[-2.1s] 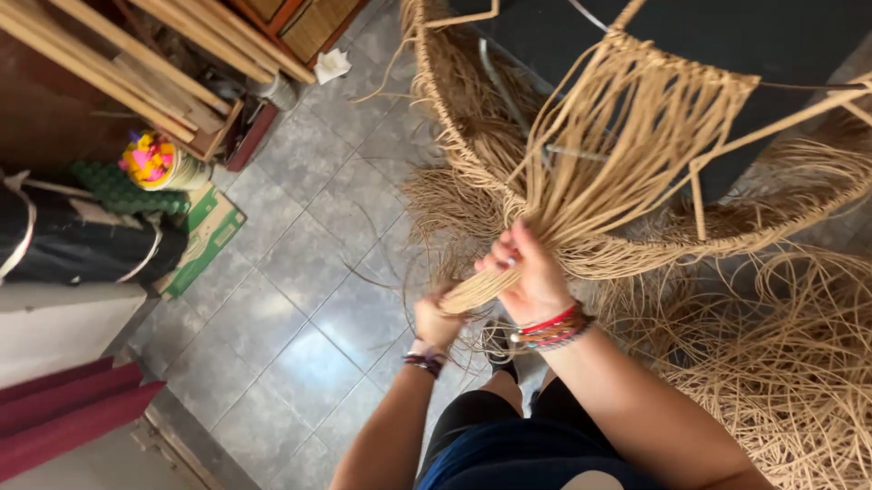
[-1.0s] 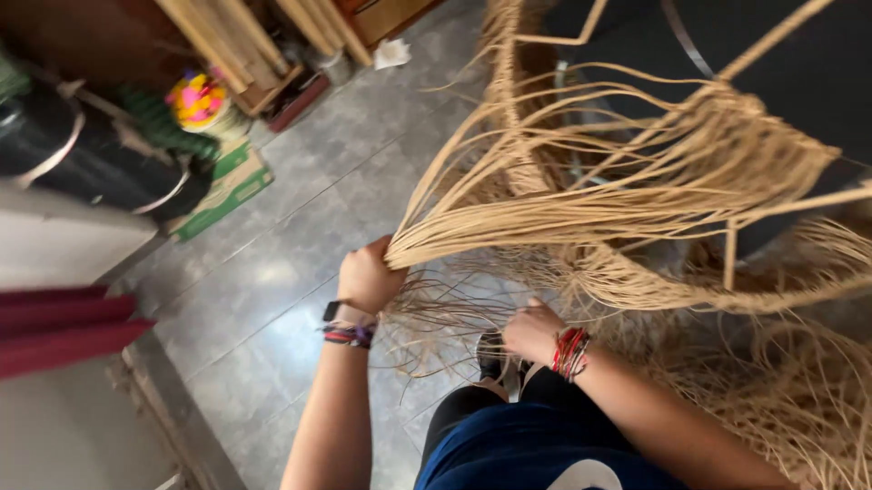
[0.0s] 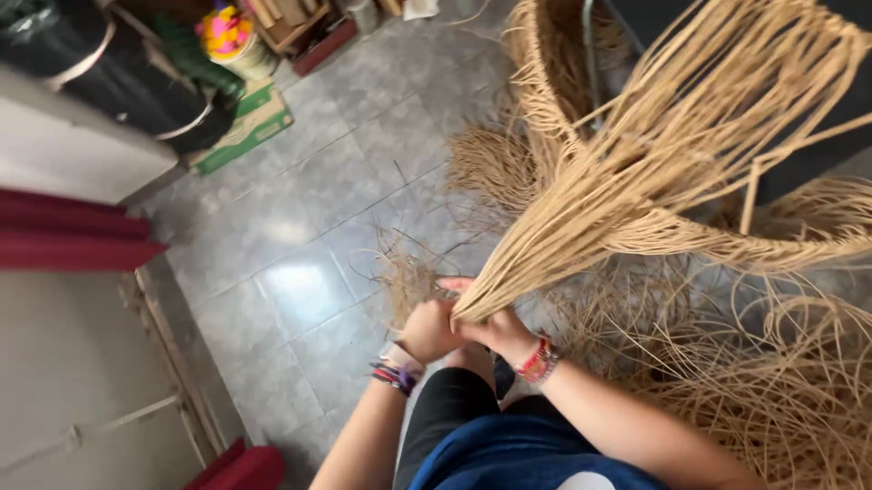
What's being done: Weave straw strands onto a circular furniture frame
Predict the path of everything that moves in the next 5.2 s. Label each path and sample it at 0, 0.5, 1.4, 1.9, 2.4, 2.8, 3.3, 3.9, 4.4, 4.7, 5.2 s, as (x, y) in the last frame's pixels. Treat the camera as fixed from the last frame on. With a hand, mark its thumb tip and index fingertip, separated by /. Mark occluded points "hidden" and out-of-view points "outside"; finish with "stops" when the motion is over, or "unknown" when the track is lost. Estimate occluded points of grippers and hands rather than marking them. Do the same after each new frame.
bunch of knotted straw strands: (599, 204) (589, 200) (536, 131) (560, 147) (677, 249) stops
left hand: (478, 329)/(457, 305) (265, 284)/(260, 301) (188, 103)/(198, 99) (374, 111)/(370, 88) (733, 216)/(766, 222) (843, 352)/(868, 373) outside (774, 478)/(765, 489) outside outside outside
right hand: (449, 312)/(450, 292) (488, 246)/(485, 287) (395, 100)/(392, 100) (482, 200)/(496, 192) (689, 264)/(721, 245) (807, 371)/(837, 369) outside outside outside outside outside

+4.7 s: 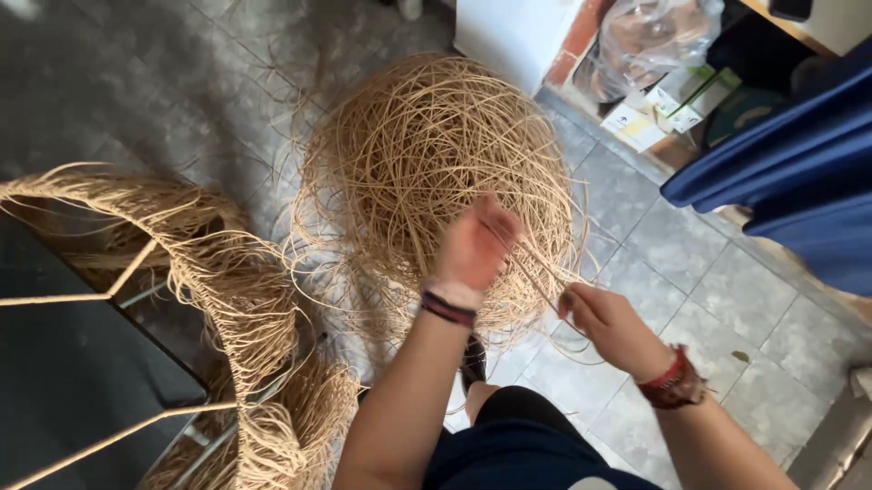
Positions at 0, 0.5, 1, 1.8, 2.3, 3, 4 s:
long single straw strand: (542, 272) (583, 307) (599, 298) (586, 310) (595, 317) (602, 323) (605, 292)
left hand: (478, 196)/(493, 196) (575, 278)/(593, 290) (578, 317)/(581, 316) (587, 300)/(593, 322) (573, 256)/(602, 264) (548, 235)/(563, 242) (512, 275)/(519, 264)
right hand: (568, 297)/(559, 312) (582, 320)/(575, 326) (602, 301)/(551, 301) (584, 311)/(571, 310) (594, 338)/(589, 358) (612, 350)/(607, 375) (665, 315)/(657, 341)

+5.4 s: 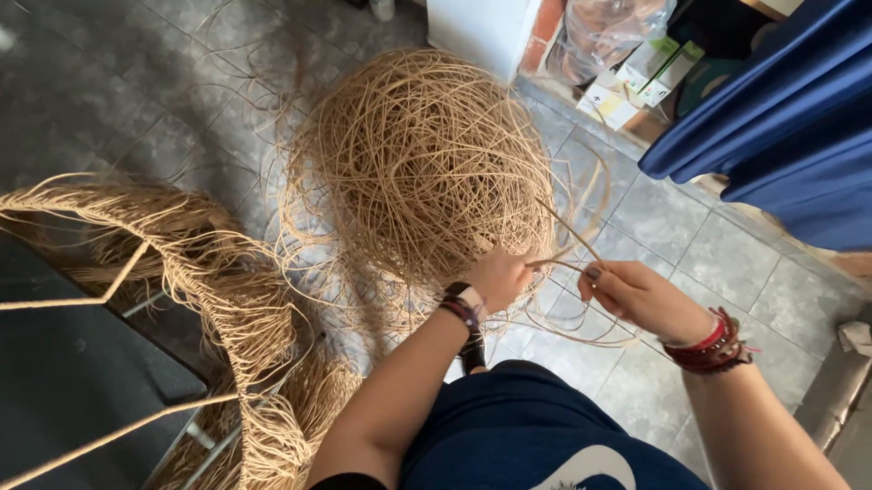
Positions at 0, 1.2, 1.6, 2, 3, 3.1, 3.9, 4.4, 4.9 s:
long single straw strand: (565, 264) (558, 260) (555, 253) (554, 255) (532, 251) (533, 257) (536, 266) (564, 273) (555, 270)
left hand: (530, 272)/(534, 259) (512, 265)/(521, 261) (478, 253)/(480, 250) (430, 238)/(432, 240) (482, 245)/(487, 248) (481, 240)/(486, 243) (457, 244)/(433, 214) (535, 282)/(536, 282) (544, 271)/(535, 267)
right hand: (589, 269)/(585, 299) (586, 252)/(574, 265) (594, 250)/(591, 262) (604, 264)/(593, 261) (572, 257)/(557, 262) (573, 266)/(560, 266) (576, 274)/(560, 280) (591, 282)/(578, 289) (579, 277)/(561, 270)

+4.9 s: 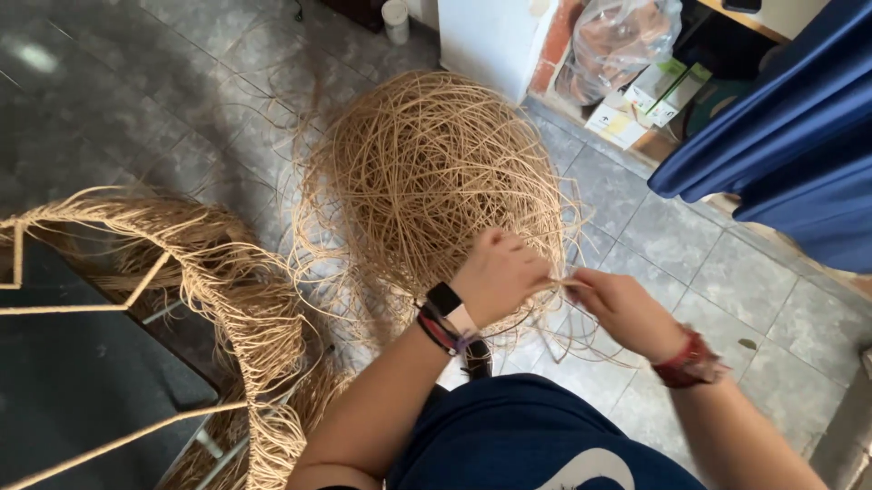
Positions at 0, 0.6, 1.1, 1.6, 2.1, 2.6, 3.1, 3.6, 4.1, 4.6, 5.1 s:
long single straw strand: (560, 283) (585, 264) (612, 271) (585, 259) (573, 242) (568, 256) (554, 249) (546, 278) (553, 262) (433, 302) (293, 430)
left hand: (549, 283)/(540, 279) (492, 252)/(503, 240) (515, 232)/(508, 235) (534, 243)/(533, 244) (532, 226)/(536, 217) (553, 244)/(562, 230) (510, 224)/(517, 214) (538, 279)/(504, 214) (412, 295)/(395, 285) (334, 390)/(337, 386) outside
right hand: (583, 290)/(567, 283) (638, 285)/(635, 301) (656, 282)/(648, 303) (628, 275)/(606, 276) (603, 262)/(612, 297) (574, 284)/(576, 316) (599, 281)/(580, 283) (585, 288)/(574, 297) (688, 266)/(680, 276) (533, 252)/(535, 257) (349, 349)/(363, 346)

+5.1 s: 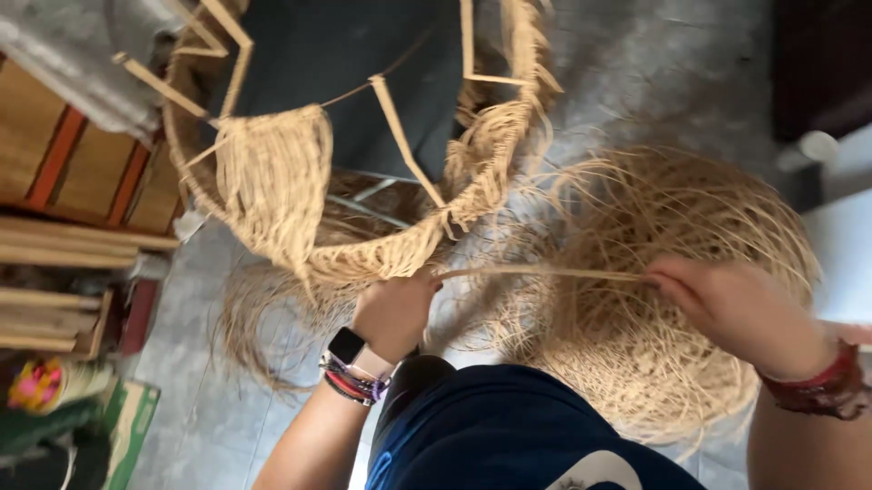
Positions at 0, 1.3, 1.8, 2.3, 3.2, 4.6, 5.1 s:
long single straw strand: (545, 271) (318, 224) (332, 214) (365, 167) (318, 119) (324, 110) (342, 121)
left hand: (454, 291)/(439, 280) (250, 247)/(250, 263) (287, 243)/(290, 239) (343, 187)/(344, 190) (371, 162)/(356, 131) (377, 137)/(366, 129) (379, 164)/(384, 150)
right hand: (651, 288)/(651, 298) (381, 213)/(379, 214) (375, 199)/(373, 207) (399, 150)/(393, 163) (346, 104)/(352, 107) (385, 131)/(379, 136) (375, 138)/(374, 142)

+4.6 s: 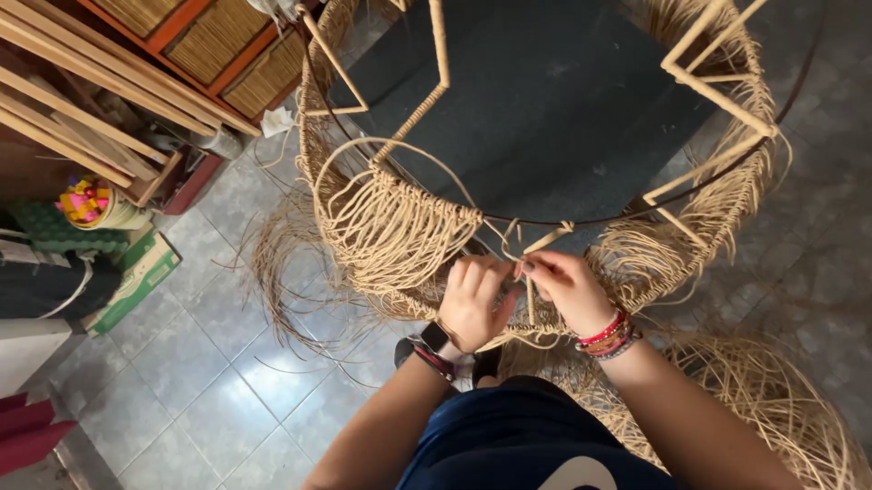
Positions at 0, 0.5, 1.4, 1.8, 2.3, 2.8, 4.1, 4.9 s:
long single straw strand: (477, 211) (486, 223) (479, 209) (480, 230) (482, 227) (484, 223) (480, 232) (495, 228)
left hand: (518, 291)/(510, 273) (499, 300)/(512, 282) (511, 361)/(500, 352) (495, 282)/(512, 299) (503, 301)/(508, 306) (472, 350)/(478, 352) (481, 290)/(495, 284) (485, 210)/(485, 211)
right hand: (527, 269)/(517, 266) (511, 264)/(507, 265) (496, 258)/(492, 263) (490, 261)/(487, 264) (491, 259)/(488, 260) (487, 257)/(482, 260) (485, 252)/(478, 251) (509, 259)/(498, 253)

